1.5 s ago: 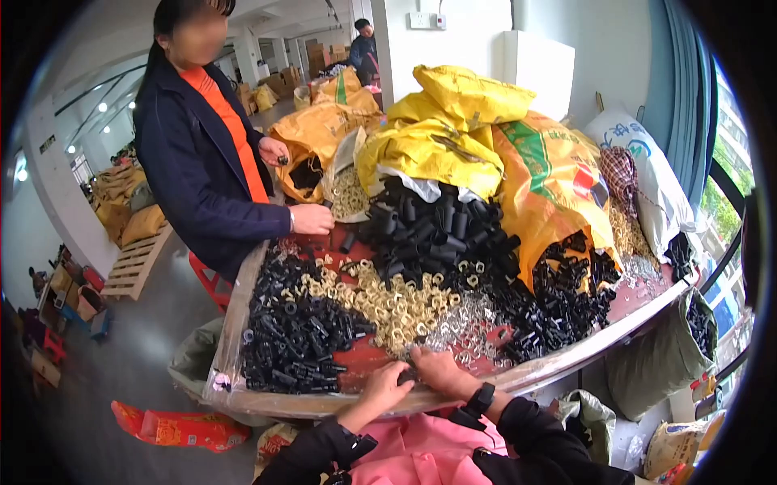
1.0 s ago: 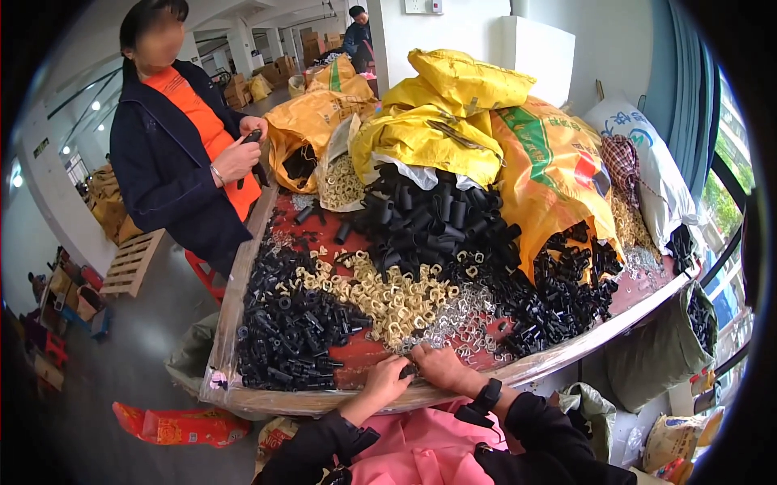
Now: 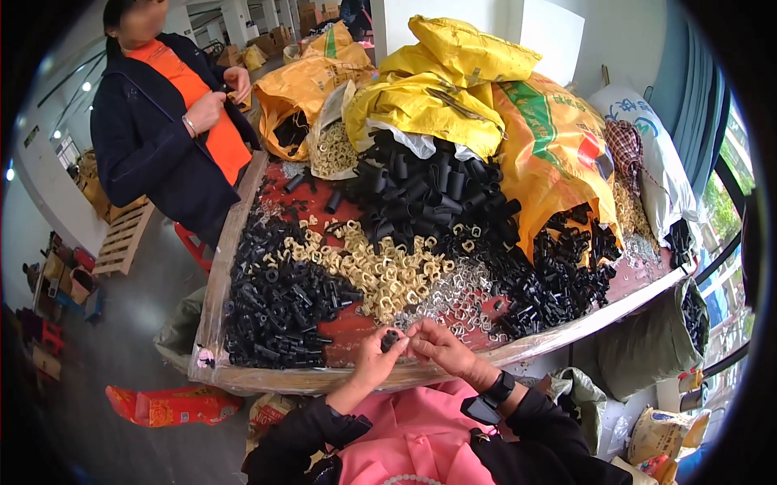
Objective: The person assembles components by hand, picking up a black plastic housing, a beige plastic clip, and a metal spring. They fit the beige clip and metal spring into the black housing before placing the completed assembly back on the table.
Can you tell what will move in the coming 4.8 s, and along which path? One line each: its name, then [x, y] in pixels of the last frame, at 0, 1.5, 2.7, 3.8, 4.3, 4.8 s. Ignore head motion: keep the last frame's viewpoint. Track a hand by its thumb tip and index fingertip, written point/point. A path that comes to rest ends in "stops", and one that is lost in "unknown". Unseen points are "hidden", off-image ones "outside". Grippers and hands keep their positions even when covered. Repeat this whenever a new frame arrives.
black plastic housing: [390, 341] [413, 352] [403, 349] [395, 343] [409, 336] [418, 338]
left hand: [407, 341]/[406, 340] [403, 352]/[413, 349] [396, 355]/[401, 351] [387, 346]/[390, 343] [398, 341]/[401, 337] [407, 343]/[413, 338]
right hand: [415, 340]/[408, 336] [419, 365]/[419, 359] [434, 346]/[435, 342] [458, 311]/[460, 306] [456, 306]/[459, 304] [424, 343]/[425, 347]

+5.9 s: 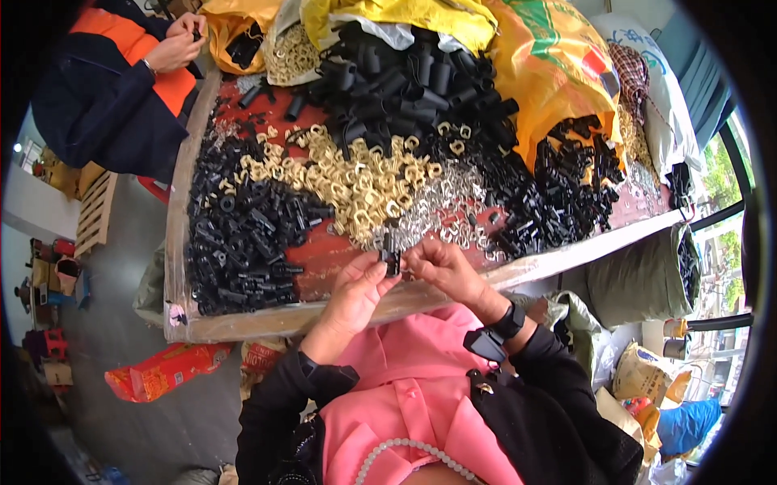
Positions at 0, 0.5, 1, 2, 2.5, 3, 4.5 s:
black plastic housing: [391, 255] [392, 269] [392, 257] [391, 275] [401, 270] [405, 282] [408, 280]
beige plastic clip: [407, 261] [411, 273] [414, 265] [405, 284] [410, 271] [420, 268] [415, 274]
left hand: [377, 264]/[389, 253] [377, 281]/[389, 268] [376, 269]/[387, 257] [377, 279]/[394, 271] [385, 280]/[396, 269] [389, 289]/[401, 282] [401, 294]/[410, 279]
right hand: [412, 259]/[413, 268] [418, 275]/[420, 280] [417, 258]/[417, 261] [414, 279]/[411, 278] [415, 271]/[421, 271] [416, 291]/[421, 286] [419, 276]/[415, 282]

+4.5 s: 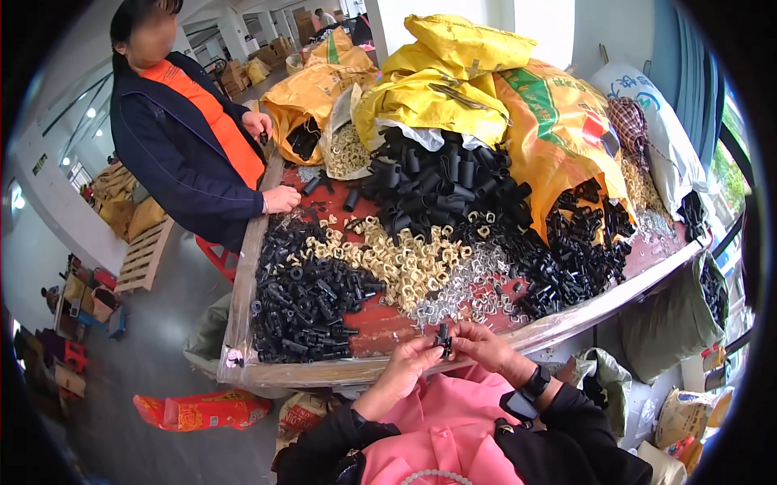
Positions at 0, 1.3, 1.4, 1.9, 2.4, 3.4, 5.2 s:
black plastic housing: [444, 341] [448, 361] [448, 358] [446, 345] [432, 348] [429, 341] [433, 336]
beige plastic clip: [450, 336] [450, 363] [452, 353] [449, 347] [432, 353] [430, 349] [432, 341]
left hand: [438, 350]/[446, 339] [438, 360]/[449, 353] [436, 357]/[446, 352] [434, 348]/[444, 346] [425, 351]/[434, 347] [419, 343]/[429, 340] [426, 340]/[434, 336]
right hand: [453, 338]/[450, 343] [458, 355]/[456, 353] [460, 350]/[457, 347] [458, 341]/[457, 335] [460, 332]/[464, 319] [511, 298]/[512, 286] [439, 336]/[436, 330]

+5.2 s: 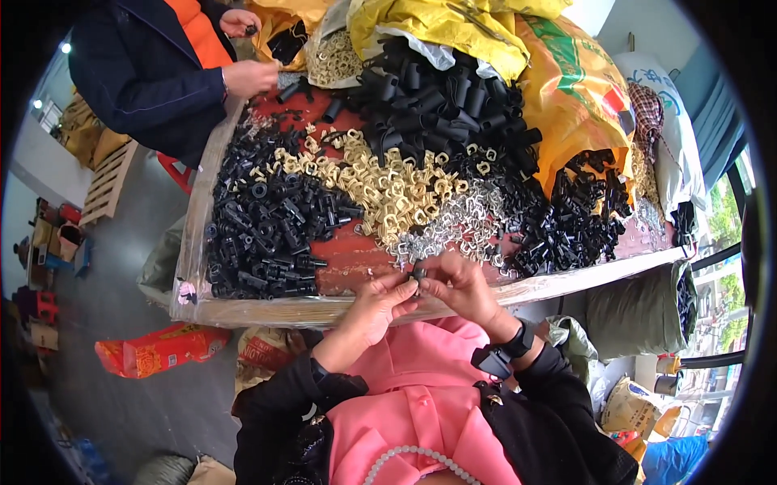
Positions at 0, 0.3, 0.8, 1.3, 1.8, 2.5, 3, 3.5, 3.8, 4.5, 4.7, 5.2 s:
black plastic housing: [418, 278] [418, 295] [374, 259] [376, 265] [378, 276] [396, 285] [403, 304] [405, 294] [405, 288] [408, 303] [402, 296] [383, 287]
beige plastic clip: [415, 284] [397, 277] [373, 269] [375, 273] [374, 284] [395, 286] [402, 306] hidden hidden hidden hidden hidden
black plastic sleeve with loop: hidden hidden hidden [455, 138] [508, 173] [416, 286] [424, 306] [426, 298] [425, 289] [430, 312] [422, 305] [403, 293]
left hand: [408, 281]/[417, 276] [409, 288]/[419, 288] [366, 268]/[373, 263] [369, 275]/[375, 268] [366, 283]/[372, 276] [397, 288]/[402, 277] [404, 309]/[410, 298] [408, 298]/[414, 290] [407, 288]/[413, 280] [409, 297]/[417, 283] [391, 262]/[405, 253] [378, 223]/[418, 231]
right hand: [426, 280]/[422, 271] [425, 302]/[423, 281] [459, 156]/[465, 138] [442, 147]/[455, 137] [521, 170]/[519, 160] [414, 277]/[407, 275] [417, 299]/[414, 291] [418, 289]/[416, 281] [417, 288]/[413, 269] [421, 342]/[405, 291] [412, 334]/[399, 281] [406, 313]/[381, 267]

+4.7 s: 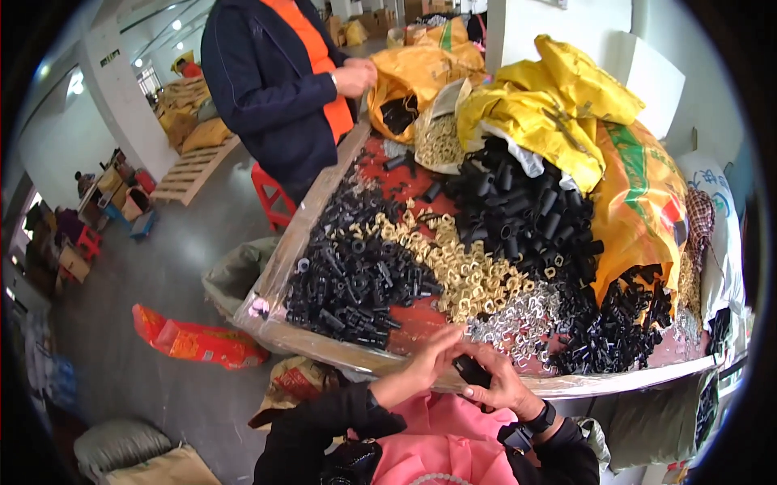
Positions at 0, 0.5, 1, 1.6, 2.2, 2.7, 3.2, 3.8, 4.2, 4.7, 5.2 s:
black plastic housing: [459, 361] [449, 349] [455, 363] [458, 359] [454, 373] hidden hidden hidden hidden hidden hidden
black plastic sleeve with loop: [474, 372] [463, 357] [469, 373] [473, 371] [471, 384] [476, 385] [551, 393] hidden hidden hidden hidden
black plastic housing: hidden hidden hidden hidden hidden hidden hidden [408, 255] [422, 349] [434, 336] [441, 329]
left hand: [457, 332]/[469, 327] [458, 297]/[485, 311] unknown
right hand: [461, 393]/[461, 348] [466, 371]/[451, 333] [478, 380]/[458, 341] [500, 368]/[461, 340] [491, 401]/[459, 361] [476, 401]/[465, 373] [543, 402]/[544, 387] [567, 383]/[568, 379] [486, 339]/[489, 338] [494, 333]/[497, 331] [497, 333]/[498, 330]

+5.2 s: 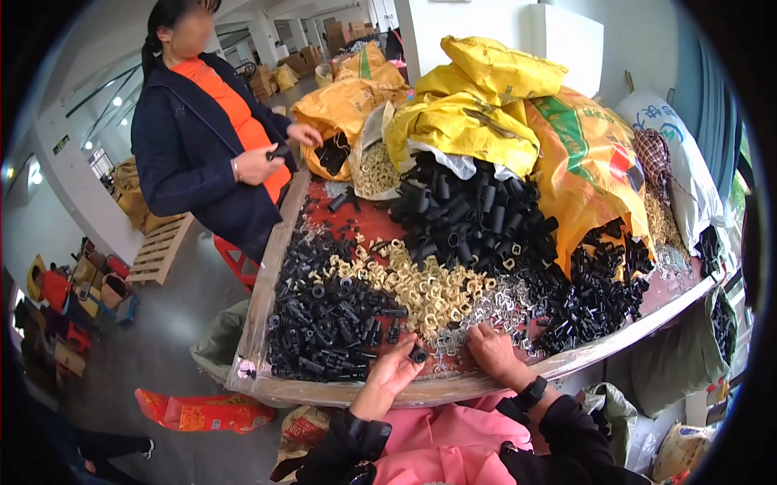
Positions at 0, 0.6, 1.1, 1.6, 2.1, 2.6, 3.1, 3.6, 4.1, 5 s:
black plastic housing: [418, 354] [429, 365] [432, 363] [449, 352] [450, 364] [436, 356] [439, 357] [437, 391] [420, 368] [444, 359]
left hand: [405, 342]/[412, 336] [419, 349]/[429, 339] [428, 356]/[435, 349] [461, 357]/[462, 352] [461, 366]/[459, 360] [450, 356]/[450, 354] [454, 357]/[453, 356] [448, 398]/[447, 396] [434, 368]/[435, 365] [455, 362]/[452, 356]
right hand: [475, 343]/[476, 339] [476, 347]/[475, 342] [483, 344]/[481, 336] [467, 350]/[464, 339] [469, 356]/[466, 345] [462, 353]/[458, 364] [463, 353]/[462, 365] [463, 384]/[463, 384] [456, 362]/[460, 356] [456, 349]/[459, 354]

